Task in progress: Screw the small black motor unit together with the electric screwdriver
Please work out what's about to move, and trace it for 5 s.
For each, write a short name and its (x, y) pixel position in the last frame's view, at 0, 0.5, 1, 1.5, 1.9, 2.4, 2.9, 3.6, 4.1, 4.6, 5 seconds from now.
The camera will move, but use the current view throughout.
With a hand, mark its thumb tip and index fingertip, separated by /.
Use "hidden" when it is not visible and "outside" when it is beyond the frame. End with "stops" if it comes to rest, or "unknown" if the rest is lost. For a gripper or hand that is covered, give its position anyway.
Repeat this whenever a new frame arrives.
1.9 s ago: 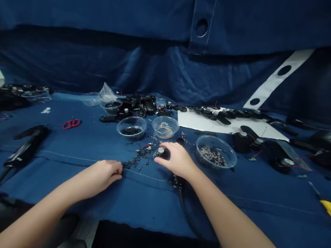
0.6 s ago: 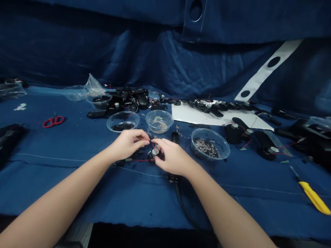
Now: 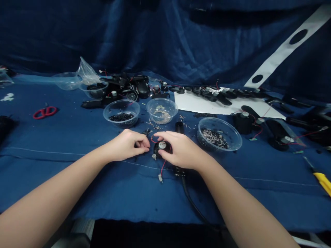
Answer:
black corded electric screwdriver: (179, 167) (179, 167) (179, 167) (179, 167) (179, 167) (179, 167) (179, 167) (179, 167) (180, 153) (187, 141) (211, 116)
left hand: (149, 150)/(149, 150) (153, 147)/(154, 148) (154, 149)/(154, 149) (153, 148)/(155, 149) (153, 149)/(155, 151) (149, 148)/(152, 148) (152, 147)/(153, 150) (147, 143)/(152, 144) (147, 149)/(153, 150) (145, 146)/(151, 148) (154, 154)/(166, 142)
right hand: (161, 151)/(153, 136) (159, 151)/(156, 140) (159, 152)/(156, 140) (159, 151)/(155, 141) (159, 151)/(156, 140) (158, 151)/(156, 141) (156, 155)/(157, 146) (155, 151)/(159, 139) (192, 149)/(175, 148) (191, 145)/(176, 134) (195, 120)/(202, 104)

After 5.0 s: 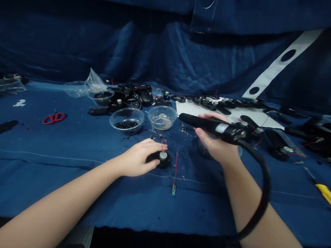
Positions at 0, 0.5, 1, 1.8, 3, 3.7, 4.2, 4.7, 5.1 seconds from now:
black corded electric screwdriver: (212, 127) (235, 123) (211, 124) (213, 125) (228, 128) (237, 129) (219, 130) (212, 131) (211, 131)
left hand: (157, 161)/(169, 150) (163, 168)/(158, 156) (142, 142)/(145, 140) (140, 147)/(145, 147) (140, 152)/(139, 154) (143, 149)/(143, 151) (152, 143)/(152, 143) (156, 145)/(152, 144) (156, 142)/(152, 140)
right hand: (196, 129)/(204, 115) (220, 123)/(225, 106) (199, 126)/(203, 119) (196, 126)/(195, 125) (214, 127)/(215, 117) (236, 125)/(221, 118) (241, 122)/(210, 121) (236, 123)/(204, 122) (238, 123)/(205, 122)

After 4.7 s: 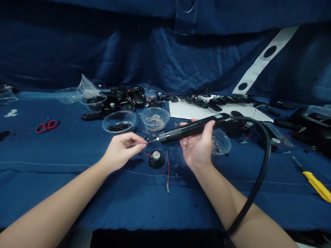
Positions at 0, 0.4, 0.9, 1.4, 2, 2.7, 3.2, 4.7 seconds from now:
black corded electric screwdriver: (195, 129) (196, 129) (194, 128) (195, 129) (195, 129) (195, 129) (193, 130) (210, 126)
tiny black screw: (147, 143) (148, 141) (146, 140) (145, 139) (146, 139) (147, 140) (147, 141) (162, 126)
left hand: (146, 146)/(144, 145) (146, 143)/(143, 142) (146, 142)/(141, 138) (146, 141)/(142, 135) (146, 142)/(142, 139) (145, 143)/(141, 141) (144, 146)/(143, 144) (169, 150)/(176, 146)
right hand: (219, 119)/(192, 120) (220, 120)/(193, 121) (218, 120)/(191, 121) (219, 120)/(193, 121) (218, 121)/(193, 121) (219, 122)/(193, 121) (213, 120)/(189, 122) (237, 119)/(211, 120)

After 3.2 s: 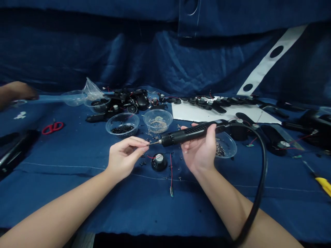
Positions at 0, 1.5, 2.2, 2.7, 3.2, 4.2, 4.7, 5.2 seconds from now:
black corded electric screwdriver: (197, 133) (214, 129) (210, 130) (212, 130) (212, 129) (229, 129) (222, 134) (222, 134)
tiny black screw: (150, 144) (165, 129) (160, 132) (160, 134) (159, 135) hidden hidden hidden
left hand: (146, 148)/(146, 147) (172, 153)/(179, 149) (155, 172)/(151, 172) (151, 173)/(154, 173) (154, 167)/(156, 167) (158, 164)/(156, 166) stops
right hand: (218, 123)/(193, 125) (243, 122)/(216, 123) (238, 123)/(212, 123) (236, 123)/(211, 123) (238, 124)/(212, 122) (252, 123)/(210, 121) (235, 135)/(200, 126) (235, 137)/(198, 127)

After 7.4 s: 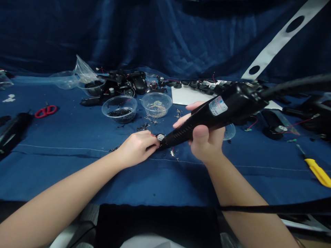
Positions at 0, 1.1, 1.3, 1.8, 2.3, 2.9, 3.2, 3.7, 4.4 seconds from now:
black corded electric screwdriver: (208, 116) (178, 99) (181, 98) (183, 98) (183, 98) (182, 98) (178, 101) (207, 109) (227, 113)
left hand: (158, 145)/(159, 148) (156, 147)/(159, 147) (156, 147)/(160, 146) (155, 147)/(160, 146) (154, 146)/(156, 143) (159, 150)/(160, 141) (159, 150)/(159, 141) (158, 150)/(162, 138) (158, 149)/(161, 146)
right hand: (193, 128)/(184, 112) (159, 110)/(164, 101) (161, 109)/(167, 101) (162, 113)/(167, 104) (163, 111)/(168, 104) (161, 113)/(167, 108) (160, 117)/(165, 108) (193, 119)/(186, 96) (197, 107)/(203, 97)

